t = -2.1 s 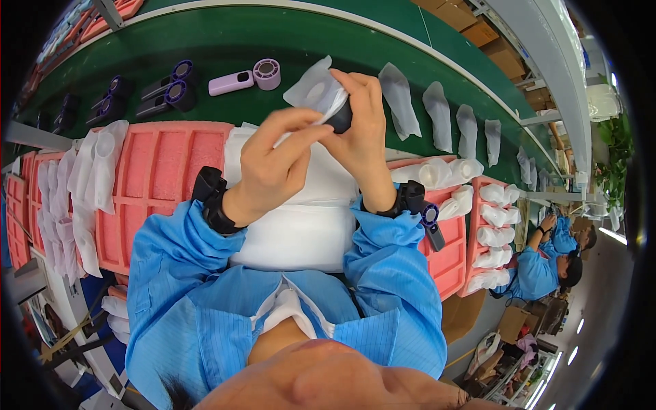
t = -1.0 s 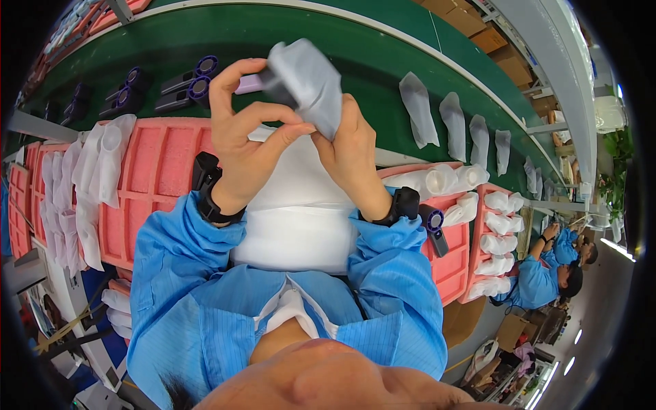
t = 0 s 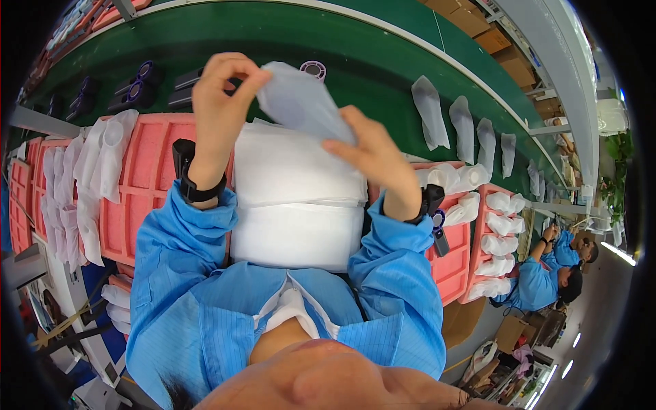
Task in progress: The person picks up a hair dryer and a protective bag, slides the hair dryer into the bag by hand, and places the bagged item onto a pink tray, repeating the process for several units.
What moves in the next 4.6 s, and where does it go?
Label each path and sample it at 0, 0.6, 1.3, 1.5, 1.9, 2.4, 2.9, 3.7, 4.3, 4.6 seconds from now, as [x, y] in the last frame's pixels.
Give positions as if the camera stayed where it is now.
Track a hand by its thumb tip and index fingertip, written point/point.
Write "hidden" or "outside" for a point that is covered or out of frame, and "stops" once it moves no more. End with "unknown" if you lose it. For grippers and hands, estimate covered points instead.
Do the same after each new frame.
dark gray and purple hair dryer: [304, 106] [429, 108] stops
translucent white protective bag: [304, 104] [429, 108] stops
lilac hair dryer: [311, 72] [300, 80] [425, 128] [419, 141] [346, 128] [357, 110] [310, 129] [314, 102] [335, 95] [269, 127]
translucent white protective bag: hidden hidden hidden [333, 149] [321, 110] [333, 101] [320, 112] [314, 100] [335, 95] [270, 126]
left hand: [270, 78]/[258, 74] [347, 167]/[342, 157] [340, 158]/[333, 150] [336, 147]/[330, 145] [298, 101]/[300, 99] [327, 155]/[340, 137] [308, 144]/[307, 88] [314, 124]/[302, 115] [307, 113]/[292, 103] [260, 73]/[258, 65]
right hand: [333, 133]/[340, 110] [311, 90]/[328, 64] [429, 139]/[449, 107] [422, 157]/[441, 114] [327, 148]/[338, 96] [329, 123]/[357, 80] [306, 148]/[316, 106] [321, 128]/[332, 108] [328, 128]/[343, 104] [315, 183]/[306, 148]

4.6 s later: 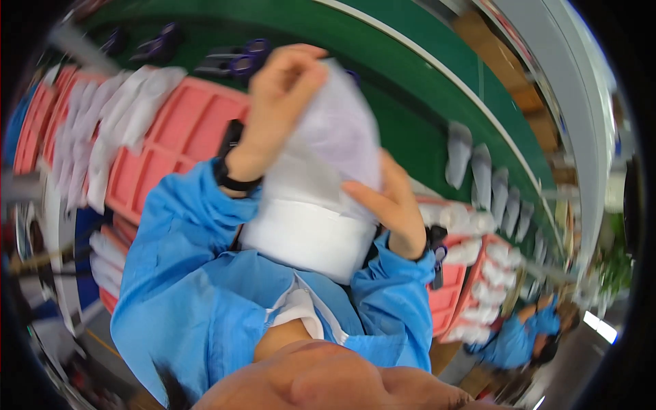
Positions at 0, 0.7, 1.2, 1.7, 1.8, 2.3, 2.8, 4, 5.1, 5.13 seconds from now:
lilac hair dryer: [338, 128] [101, 164] [49, 128] [58, 115] [64, 103] [73, 92] stops
translucent white protective bag: [338, 128] [104, 166] [49, 128] [58, 115] [64, 103] [73, 92] stops
dark gray and purple hair dryer: [323, 98] [323, 98] [323, 98] [323, 98] [323, 98] [336, 104] [437, 134] [349, 116] [328, 95] [316, 89]
translucent white protective bag: hidden hidden hidden hidden hidden hidden hidden [356, 82] [318, 72] [303, 63]
left hand: [328, 74]/[326, 66] [142, 156]/[134, 137] [57, 127]/[50, 124] [66, 120]/[65, 112] [70, 106]/[70, 101] [280, 128]/[290, 119] [355, 168]/[350, 157] [325, 115]/[323, 98] [330, 130]/[341, 100] [331, 127]/[341, 94]
right hand: [346, 193]/[346, 157] [340, 194]/[324, 163] [369, 179]/[359, 153] [407, 192]/[404, 171] [401, 180]/[401, 158] [343, 117]/[362, 100] [406, 119]/[440, 102] [334, 132]/[341, 93] [328, 125]/[367, 89] [324, 131]/[362, 91]

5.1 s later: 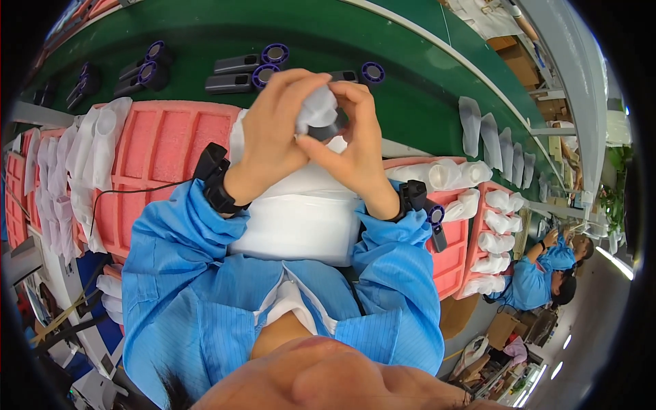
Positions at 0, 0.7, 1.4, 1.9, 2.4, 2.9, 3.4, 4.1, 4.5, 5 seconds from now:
dark gray and purple hair dryer: [323, 118] [276, 99] [354, 79] [433, 108] stops
translucent white protective bag: [318, 108] [274, 95] [354, 79] [433, 108] stops
dark gray and purple hair dryer: [357, 75] [357, 75] [357, 75] [372, 87] [410, 92] [332, 126] [323, 120] [295, 109] [304, 96] [317, 114]
translucent white protective bag: hidden hidden hidden hidden [329, 153] [305, 114] [317, 102] [313, 96] [307, 94] [318, 114]
left hand: [321, 122]/[326, 85] [308, 110]/[294, 79] [301, 96]/[291, 92] [346, 154]/[339, 141] [333, 143]/[329, 141] [297, 99]/[303, 99] [318, 152]/[328, 139] [296, 125]/[286, 82] [305, 120]/[295, 113] [290, 97]/[283, 94]
right hand: [313, 126]/[347, 76] [322, 115]/[333, 93] [369, 115]/[377, 99] [391, 91]/[408, 73] [412, 101]/[428, 72] [345, 152]/[347, 97] [331, 127]/[345, 79] [302, 139]/[312, 101] [314, 126]/[331, 100] [345, 146]/[348, 126]

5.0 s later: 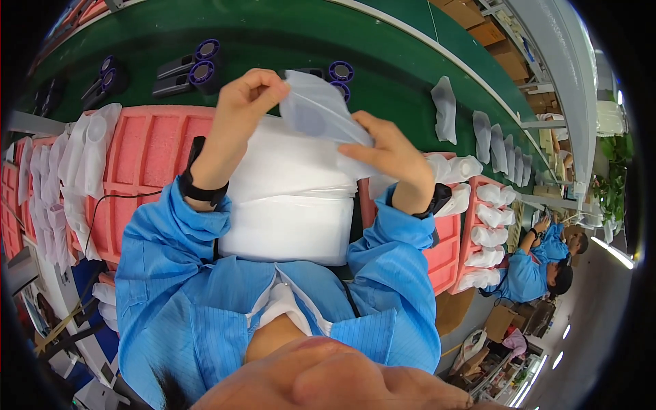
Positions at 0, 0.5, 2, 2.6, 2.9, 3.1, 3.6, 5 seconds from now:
dark gray and purple hair dryer: [320, 111] [411, 99] stops
translucent white protective bag: [320, 111] [411, 99] stops
dark gray and purple hair dryer: [333, 92] [333, 92] [324, 123] [287, 103] [294, 86] [302, 81] [403, 55] [403, 83]
translucent white protective bag: hidden hidden [294, 100] [285, 89] [306, 77] [302, 79] [403, 57] [403, 83]
dark gray and purple hair dryer: [320, 74] [320, 74] [320, 74] [320, 74] [320, 74] [320, 74] [320, 74] [348, 126]
left hand: [288, 95]/[280, 91] [331, 159]/[323, 143] [294, 131]/[294, 109] [301, 119]/[295, 70] [283, 104]/[263, 62] [298, 110]/[283, 84] [303, 104]/[299, 94] [300, 103]/[296, 101]
right hand: [343, 144]/[345, 124] [361, 102]/[379, 81] [311, 139]/[303, 85] [293, 134]/[327, 90] [297, 130]/[305, 100] [310, 120]/[323, 91] [388, 81]/[401, 77] [348, 154]/[340, 94]

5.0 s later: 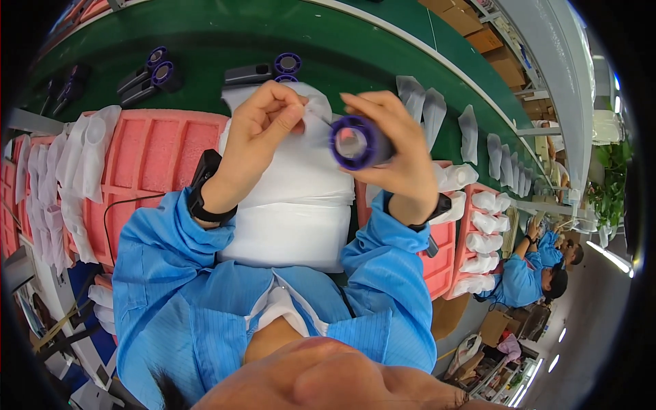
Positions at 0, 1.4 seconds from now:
dark gray and purple hair dryer: [359, 141] [290, 93]
translucent white protective bag: [297, 111] [310, 83]
left hand: [306, 113]/[302, 111] [301, 113]/[282, 80]
right hand: [353, 165]/[348, 106] [315, 114]/[328, 96]

